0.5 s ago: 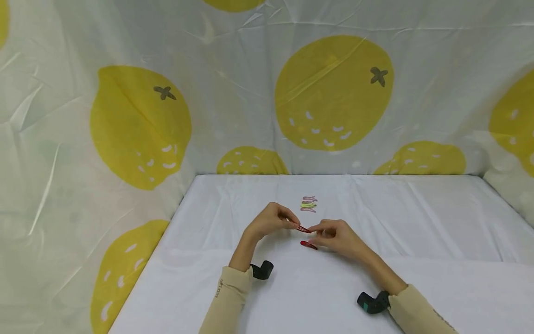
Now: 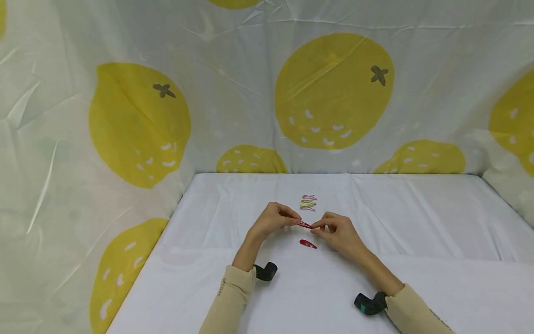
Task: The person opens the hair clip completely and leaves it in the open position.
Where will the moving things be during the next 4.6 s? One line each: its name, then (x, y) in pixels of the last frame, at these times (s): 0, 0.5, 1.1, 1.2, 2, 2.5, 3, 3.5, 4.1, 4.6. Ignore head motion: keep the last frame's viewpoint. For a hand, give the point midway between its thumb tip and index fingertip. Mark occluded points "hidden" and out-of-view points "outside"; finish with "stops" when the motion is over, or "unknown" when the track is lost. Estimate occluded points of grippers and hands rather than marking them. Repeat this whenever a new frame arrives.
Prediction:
red snap hair clip: (305, 225) (307, 221) (308, 220) (308, 221) (309, 221) (308, 224) (306, 222) (307, 214) stops
left hand: (295, 222) (298, 222) (297, 221) (298, 222) (297, 221) (297, 223) (294, 222) (295, 214) (296, 210) (292, 230)
right hand: (306, 232) (309, 228) (310, 225) (309, 225) (309, 225) (311, 225) (311, 224) (310, 215) (310, 212) (313, 224)

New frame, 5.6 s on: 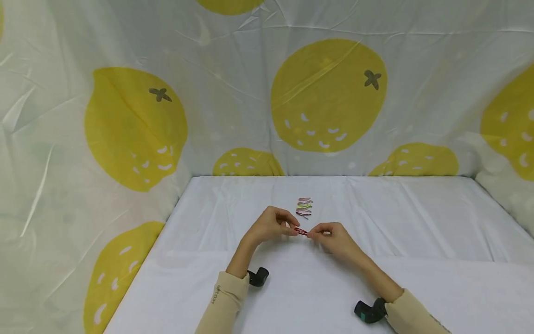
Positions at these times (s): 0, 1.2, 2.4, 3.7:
red snap hair clip: (301, 231) (304, 229) (304, 231) (304, 218)
left hand: (293, 232) (295, 231) (293, 231) (293, 217)
right hand: (304, 237) (306, 231) (306, 233) (306, 219)

